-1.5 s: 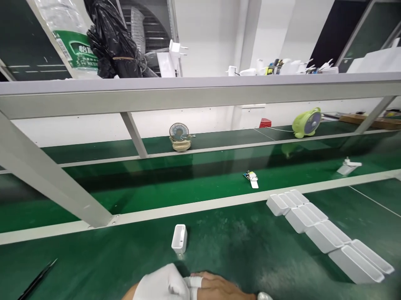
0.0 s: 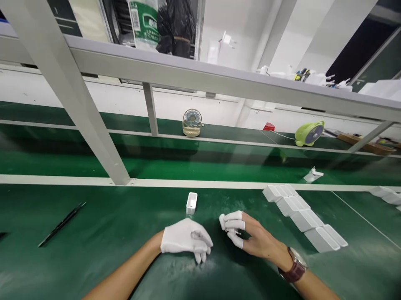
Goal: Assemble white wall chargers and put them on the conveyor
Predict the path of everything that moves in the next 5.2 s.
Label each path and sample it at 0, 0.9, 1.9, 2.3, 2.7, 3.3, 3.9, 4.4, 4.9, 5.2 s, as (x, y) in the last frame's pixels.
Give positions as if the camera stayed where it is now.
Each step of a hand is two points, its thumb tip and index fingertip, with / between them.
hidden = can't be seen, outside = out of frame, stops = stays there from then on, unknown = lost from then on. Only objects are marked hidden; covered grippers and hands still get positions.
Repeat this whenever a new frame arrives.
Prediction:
white charger shell: (192, 203) (192, 203) (194, 208) (193, 207) (203, 224) (203, 228) (204, 228) (204, 228) (207, 226) (209, 225)
circuit board with wired plug cap: (223, 222) (225, 244) (225, 244) (224, 224) (220, 220) (216, 222) (214, 224) (215, 223) (216, 224) (208, 233)
left hand: (209, 258)/(213, 254) (220, 248)/(225, 223) (210, 228)/(203, 198) (199, 221)/(194, 195) (207, 237)/(207, 206) (208, 235)/(210, 210) (209, 239)/(209, 215) (209, 235)/(210, 215) unknown
right hand: (234, 231)/(225, 225) (241, 259)/(233, 239) (232, 257)/(224, 230) (228, 230)/(219, 211) (227, 230)/(222, 213) (227, 234)/(218, 218) (225, 234)/(217, 218) (225, 233)/(217, 218) (219, 238)/(219, 215) (225, 225)/(220, 214)

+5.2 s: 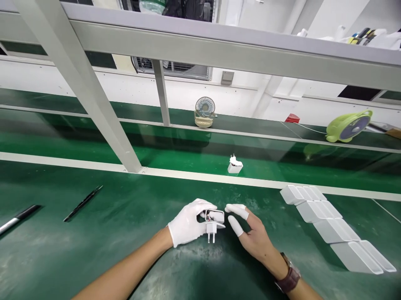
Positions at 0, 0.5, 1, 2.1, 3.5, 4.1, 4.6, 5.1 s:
circuit board with wired plug cap: (212, 227) (212, 215) (212, 214) (207, 207) (205, 211) (204, 216) stops
left hand: (217, 227)/(217, 210) (212, 215)/(216, 207) (215, 215)/(215, 208) (207, 201)/(206, 188) (209, 205)/(213, 197) (217, 224)/(216, 203) (214, 222)/(219, 212) (213, 223)/(219, 212)
right hand: (233, 220)/(228, 208) (226, 226)/(219, 212) (224, 224)/(216, 213) (222, 225)/(214, 216) (216, 227)/(209, 212) (223, 228)/(221, 217) (224, 228)/(222, 222) (223, 228)/(223, 223)

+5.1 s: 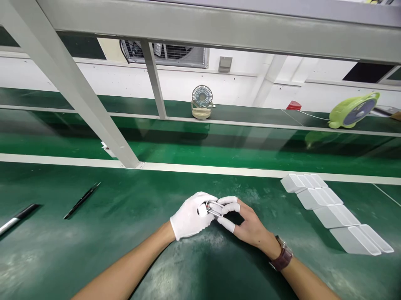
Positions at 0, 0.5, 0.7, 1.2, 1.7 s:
right hand: (223, 219)/(222, 214) (224, 220)/(220, 208) (223, 220)/(216, 208) stops

